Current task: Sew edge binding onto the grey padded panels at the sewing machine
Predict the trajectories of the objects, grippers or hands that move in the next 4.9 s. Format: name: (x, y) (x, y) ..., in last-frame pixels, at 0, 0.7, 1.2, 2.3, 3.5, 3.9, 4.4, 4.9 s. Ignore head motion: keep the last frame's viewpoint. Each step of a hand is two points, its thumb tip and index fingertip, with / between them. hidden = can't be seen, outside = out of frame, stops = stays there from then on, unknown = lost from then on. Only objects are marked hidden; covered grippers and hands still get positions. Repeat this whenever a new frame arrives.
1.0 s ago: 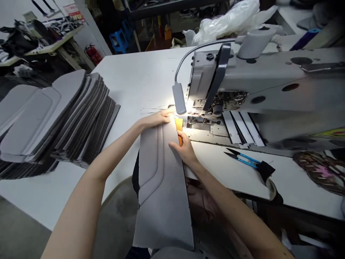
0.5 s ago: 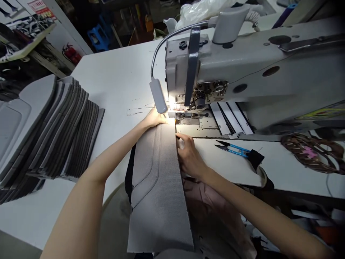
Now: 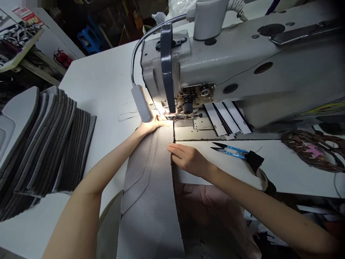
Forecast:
grey padded panel: (151, 189) (152, 187) (151, 186) (148, 189) (151, 181) (150, 171) (149, 163) (152, 159)
white binding strip with black edge: hidden (215, 119) (219, 116) (175, 185) (174, 173) (172, 162) (172, 149) (172, 141)
left hand: (170, 125)/(164, 122) (166, 133)/(172, 131) (166, 134)/(174, 130) (170, 143)/(177, 135) (168, 140)/(174, 137) (169, 135)/(173, 135) (170, 136)/(174, 136) (173, 133)/(172, 136)
right hand: (175, 153)/(174, 159) (175, 151)/(171, 156) (216, 127)/(208, 131) (176, 223)/(170, 218) (179, 185)/(174, 160) (178, 176)/(174, 152) (175, 164)/(172, 145) (175, 169)/(174, 147)

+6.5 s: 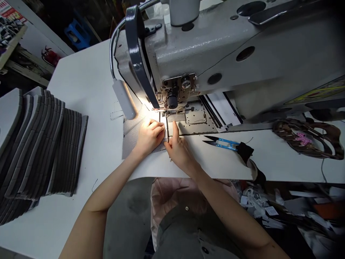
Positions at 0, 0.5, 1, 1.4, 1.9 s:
grey padded panel: (135, 127) (136, 124) (137, 123) (138, 117) (138, 112)
left hand: (164, 128)/(165, 131) (164, 131)/(165, 134) (158, 135)/(168, 133) (159, 126)/(165, 125) (157, 123)/(164, 123)
right hand: (167, 142)/(173, 122) (168, 136)/(176, 116) (174, 142)/(168, 142) (172, 135)/(166, 133) (172, 127)/(164, 121)

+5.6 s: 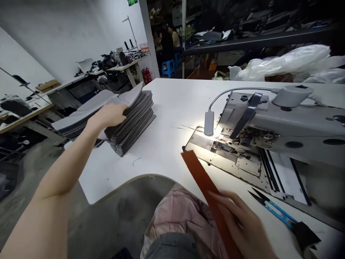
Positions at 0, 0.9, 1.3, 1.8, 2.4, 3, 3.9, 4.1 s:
grey padded panel with black backing: (123, 101) (180, 185) (180, 182) (182, 180) (184, 180) (184, 182) stops
orange fabric strip: hidden (206, 150) (204, 173) (201, 202) (201, 200) (204, 191) (204, 194) (202, 200)
white binding strip with black edge: hidden hidden hidden hidden (290, 172) (295, 170) (223, 193) (211, 197)
left hand: (126, 120)/(128, 114) (202, 144)/(203, 143) (207, 146)/(205, 145) (218, 144)/(212, 143) (209, 155)/(216, 154) (209, 154)/(217, 153) (209, 151)/(213, 153) (208, 150)/(212, 151)

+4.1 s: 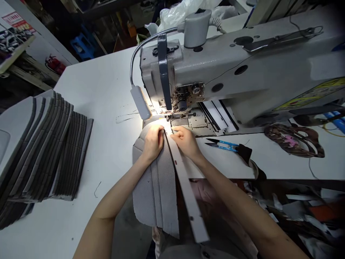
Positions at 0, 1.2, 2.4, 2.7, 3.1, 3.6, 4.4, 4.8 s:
grey padded panel with black backing: (155, 180) (154, 169) (148, 142) (146, 135) (146, 133) (149, 130) (149, 131) (149, 127)
white binding strip with black edge: (182, 176) (172, 160) (170, 140) (169, 134) (169, 131) (170, 129) (169, 130) (169, 126)
left hand: (161, 132)/(165, 130) (167, 131)/(170, 130) (167, 137)/(172, 133) (167, 134)/(172, 132) (166, 135)/(172, 134) (168, 145)/(174, 139) (169, 151)/(175, 142) (169, 144)/(174, 136)
right hand: (172, 136)/(170, 131) (180, 186)/(173, 163) (172, 173)/(171, 154) (172, 176)/(171, 157) (172, 169)/(171, 152) (174, 166)/(170, 164) (175, 168)/(173, 170) (177, 162)/(174, 164)

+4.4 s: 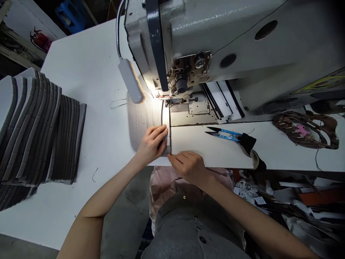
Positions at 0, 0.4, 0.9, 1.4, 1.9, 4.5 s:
grey padded panel with black backing: (144, 118) (145, 113) (144, 107) (144, 104) (144, 101) hidden
white binding strip with black edge: (166, 117) (166, 113) (167, 107) (167, 105) (166, 104) hidden
left hand: (166, 139)/(172, 130) (166, 132)/(172, 124) (166, 122)/(170, 117) (164, 116)/(167, 120) (161, 112)/(167, 113) outside
right hand: (172, 157)/(169, 159) (174, 150)/(170, 152) (176, 139)/(170, 140) (178, 130)/(168, 129) (175, 121)/(170, 124) unknown

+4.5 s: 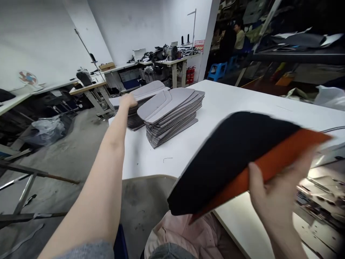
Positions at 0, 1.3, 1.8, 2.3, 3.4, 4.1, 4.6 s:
grey padded panel with black backing: hidden (191, 181) hidden hidden hidden (222, 161) (225, 163)
grey padded panel: (137, 94) (199, 210) (210, 203) (216, 204) (209, 201) (206, 201) (210, 201)
white binding strip with black edge: hidden hidden hidden outside outside outside (277, 240)
left hand: (147, 92)/(143, 94) (261, 181)/(260, 179) (278, 181)/(269, 180) unknown

